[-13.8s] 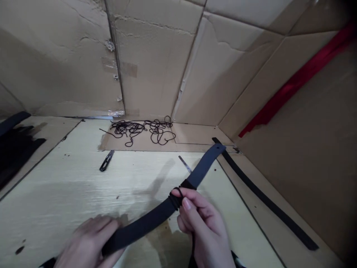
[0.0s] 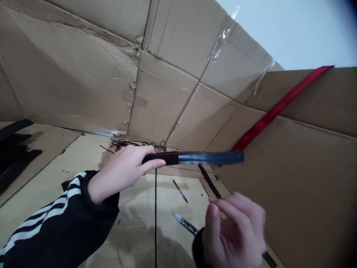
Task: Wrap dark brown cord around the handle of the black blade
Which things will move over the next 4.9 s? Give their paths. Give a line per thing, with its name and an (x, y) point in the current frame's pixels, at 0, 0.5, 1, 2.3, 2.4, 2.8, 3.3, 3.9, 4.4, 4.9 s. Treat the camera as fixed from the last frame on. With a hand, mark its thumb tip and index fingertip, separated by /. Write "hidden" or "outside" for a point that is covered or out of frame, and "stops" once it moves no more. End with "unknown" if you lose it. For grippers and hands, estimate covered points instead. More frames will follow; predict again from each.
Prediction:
curved black blade: (148, 159) (154, 155) (187, 167) (203, 181) (201, 175) (195, 176) (197, 174) (194, 179) (197, 192) (198, 183)
dark brown cord: (163, 159) (166, 147) (205, 158) (234, 164) (237, 167) (216, 156) (227, 162) (216, 157) (223, 167) (233, 160)
left hand: (165, 159)/(152, 167) (159, 141)/(156, 152) (179, 168)/(169, 178) (185, 174)/(185, 210) (186, 175)/(174, 193) (190, 175)/(178, 198) (185, 170)/(176, 192) (186, 177)/(176, 208) (189, 186)/(183, 228) (182, 171)/(186, 213)
right hand: (207, 199)/(207, 198) (151, 155)/(150, 146) (187, 150)/(190, 151) (210, 157)/(203, 168) (209, 156)/(207, 163) (197, 155)/(197, 164) (200, 153)/(202, 163) (184, 168)/(188, 170) (192, 178)/(195, 181) (199, 161)/(200, 169)

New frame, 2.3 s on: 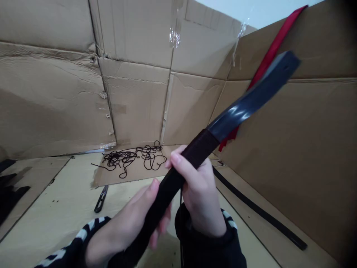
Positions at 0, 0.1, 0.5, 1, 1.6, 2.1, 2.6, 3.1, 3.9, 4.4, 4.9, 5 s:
curved black blade: (174, 179) (173, 173) (170, 174) (171, 171) (168, 178) (171, 193) (171, 182) (171, 180) (170, 183) (174, 173) (174, 178) (176, 185)
dark brown cord: (196, 151) (203, 154) (186, 146) (196, 150) (183, 147) (189, 158) (199, 146) (184, 143) (185, 144) (202, 139) (193, 135) (199, 140)
left hand: (156, 176)/(168, 216) (159, 176)/(155, 198) (164, 174)/(161, 203) (159, 170)/(160, 196) (164, 177)/(158, 215) (169, 186)/(165, 238) (158, 172)/(169, 219) (162, 175)/(164, 204) (167, 183)/(166, 223) (166, 175)/(167, 201) (164, 176)/(161, 211) (168, 182)/(162, 228)
right hand: (169, 151)/(168, 164) (172, 149)/(172, 158) (165, 151)/(169, 161) (165, 148)/(171, 158) (147, 171)/(156, 171) (152, 181)/(161, 183) (161, 158)/(168, 166) (157, 157)/(165, 166) (157, 164)/(162, 172) (168, 146)/(173, 161) (167, 150)/(172, 159) (163, 164)/(164, 165)

